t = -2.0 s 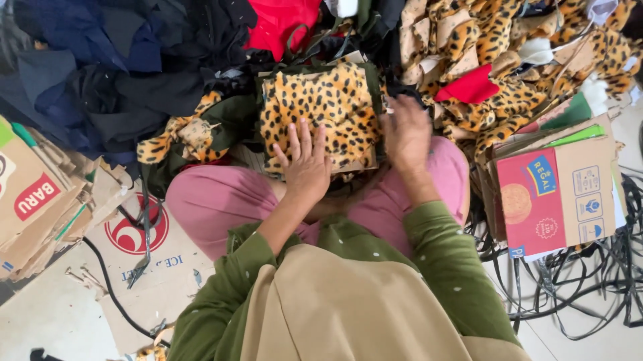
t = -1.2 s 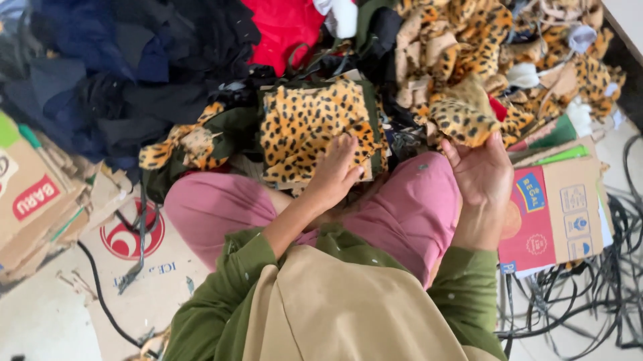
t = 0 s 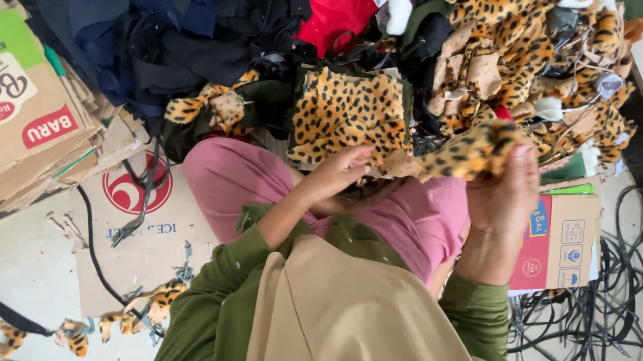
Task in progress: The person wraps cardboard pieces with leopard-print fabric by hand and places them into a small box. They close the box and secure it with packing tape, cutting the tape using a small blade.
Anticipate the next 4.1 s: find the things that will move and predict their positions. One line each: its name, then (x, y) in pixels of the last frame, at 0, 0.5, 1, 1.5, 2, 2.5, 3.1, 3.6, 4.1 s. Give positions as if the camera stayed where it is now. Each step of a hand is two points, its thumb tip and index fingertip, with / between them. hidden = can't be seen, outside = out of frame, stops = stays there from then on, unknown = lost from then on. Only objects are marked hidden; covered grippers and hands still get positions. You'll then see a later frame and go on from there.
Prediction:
leopard-print fabric piece: (464, 152) (432, 91) (305, 86) (346, 107) (343, 97) stops
leopard-print fabric piece: hidden hidden hidden hidden hidden hidden hidden (488, 152) (474, 125)
left hand: (368, 168)/(375, 147) (323, 141)/(333, 133) (274, 137)/(282, 130) (300, 134)/(296, 117) (304, 133)/(299, 115) (322, 128)/(312, 103) (338, 136)/(322, 112) (355, 140)/(341, 113) (320, 134)/(301, 113)
right hand: (522, 145)/(506, 136) (453, 84)/(479, 63) (330, 68)/(341, 46) (383, 107)/(391, 99) (377, 89)/(382, 73) (328, 126)/(337, 96) (324, 133)/(332, 104) (472, 157)/(485, 155) (497, 115)/(514, 91)

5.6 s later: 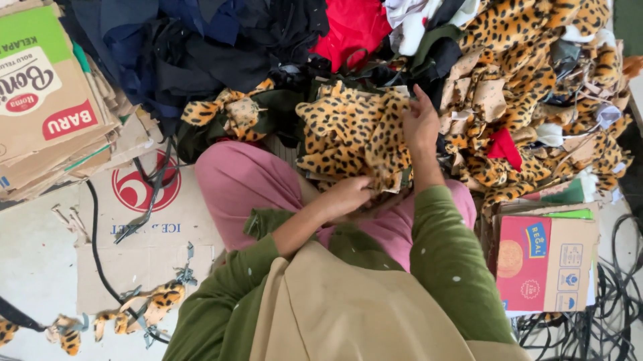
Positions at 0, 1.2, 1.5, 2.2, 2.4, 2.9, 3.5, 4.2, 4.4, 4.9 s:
leopard-print fabric piece: (390, 140) (394, 136) (395, 123) (395, 123) (395, 123) (395, 123) (395, 123) hidden hidden hidden
leopard-print fabric piece: hidden hidden (494, 181) (495, 177) (426, 176) (375, 181) (371, 153) (358, 132) (363, 117) (354, 118)
left hand: (377, 192)/(376, 180) (356, 173)/(352, 143) (397, 185)/(405, 156) (414, 189)/(414, 161) (423, 183)/(419, 155) (371, 180)/(379, 163) (327, 155)/(336, 132) (316, 116)/(330, 99) (319, 107)/(330, 91) (338, 123)/(327, 100)
right hand: (405, 111)/(416, 86) (388, 133)/(400, 112) (486, 187)/(509, 177) (492, 181)/(499, 182) (433, 180)/(438, 178) (397, 149)/(367, 152) (401, 144)/(402, 125) (388, 140)/(389, 133) (398, 130)/(397, 125) (352, 134)/(359, 112)

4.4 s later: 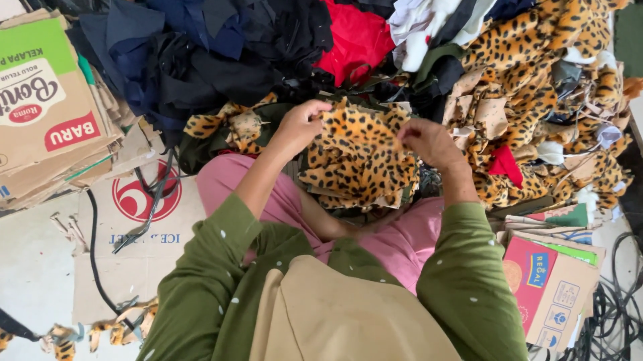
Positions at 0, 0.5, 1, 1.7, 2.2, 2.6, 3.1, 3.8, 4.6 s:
leopard-print fabric piece: (364, 130) (356, 130) (347, 125) stops
small leopard-print fabric piece: hidden hidden hidden (472, 174) (461, 166) (369, 144) (370, 152) hidden hidden
left hand: (321, 123)/(332, 107) (339, 138)/(328, 114) (348, 149)/(333, 123) (408, 180)/(402, 150) (386, 178)/(385, 158) (308, 148)/(312, 139) (302, 155)/(295, 135) (351, 170)/(345, 144) (424, 204)/(429, 176)
right hand: (399, 145)/(398, 140) (353, 148)/(360, 126) (383, 150)/(394, 127) (454, 174)/(459, 175) (477, 168)/(474, 163) (384, 149)/(375, 132) (363, 150)/(364, 138) (357, 153)/(367, 131) (481, 188)/(503, 186)

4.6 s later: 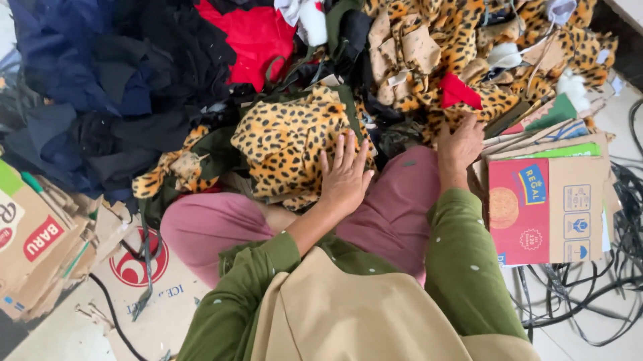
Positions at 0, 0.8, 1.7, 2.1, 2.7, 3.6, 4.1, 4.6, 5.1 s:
leopard-print fabric piece: (452, 122) (319, 189) (222, 240) (190, 239) (221, 166) (249, 164) (245, 168) stops
leopard-print fabric scrap: hidden hidden hidden hidden (299, 206) (299, 206) (299, 206) (307, 215) (291, 217)
left hand: (372, 171)/(367, 141) (325, 166)/(339, 160) (291, 206)/(298, 200) (278, 193)/(285, 178) (273, 160)/(277, 142) (291, 175)/(279, 148) (292, 173)/(272, 152) (300, 188)/(280, 164) (284, 188)/(268, 166)
right hand: (444, 127)/(462, 116) (384, 156)/(387, 142) (312, 209)/(313, 184) (300, 195)/(290, 188) (324, 113)/(326, 112) (289, 142)/(290, 119) (368, 185)/(374, 180) (359, 197)/(357, 191) (341, 200)/(340, 191)

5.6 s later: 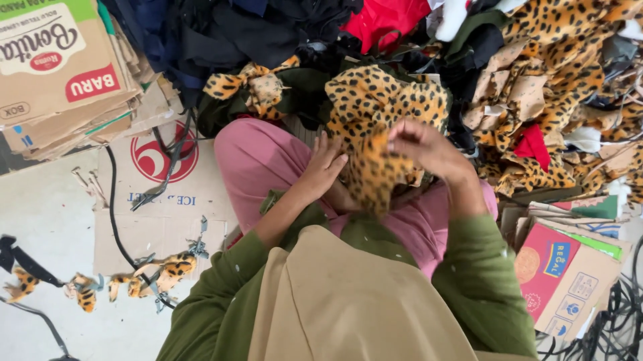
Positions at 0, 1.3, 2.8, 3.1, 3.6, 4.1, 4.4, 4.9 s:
leopard-print fabric scrap: (376, 170) (408, 121) (396, 124) hidden hidden hidden hidden hidden
red and brown Regal cardboard piece: (559, 283) (559, 283) (509, 222) (485, 111) (398, 123) (393, 125) stops
left hand: (341, 156)/(331, 131) (375, 154)/(372, 123) (444, 225)/(462, 199) (382, 148)/(390, 120) (367, 137)/(360, 103) (377, 124)/(375, 95) stops
right hand: (387, 147)/(384, 142) (384, 127)/(394, 103) (511, 288)/(530, 287) (501, 196)/(525, 183) (429, 178)/(443, 159) (387, 114)/(391, 92) (388, 112)/(392, 91) (402, 59)/(414, 73)

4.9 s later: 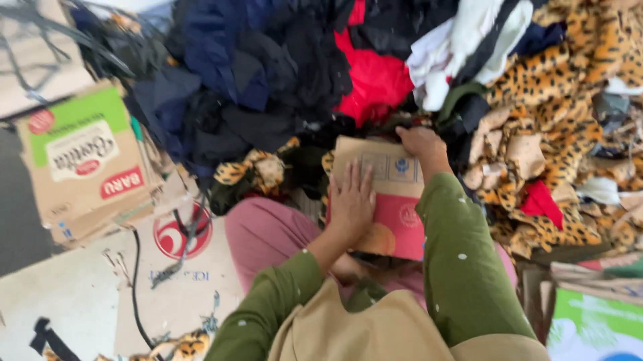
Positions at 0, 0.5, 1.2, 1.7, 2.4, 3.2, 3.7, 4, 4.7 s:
black tying strap: (398, 130) (399, 118) (392, 179) (392, 186) (391, 178) stops
left hand: (374, 193)/(371, 168) (373, 191)/(368, 166) (379, 191)/(378, 166) (387, 196)/(397, 176) (389, 192)/(390, 188) (388, 189)/(384, 188) (390, 186)/(385, 185) (391, 189)/(386, 187) (394, 193)/(389, 190)
right hand: (395, 127)/(409, 137) (401, 118)/(398, 110) (393, 208)/(382, 205) (397, 213)/(385, 208) (364, 281)/(358, 265) (393, 178)/(394, 175) (391, 173)/(388, 168) (391, 174)/(388, 170) (390, 176)/(399, 172)

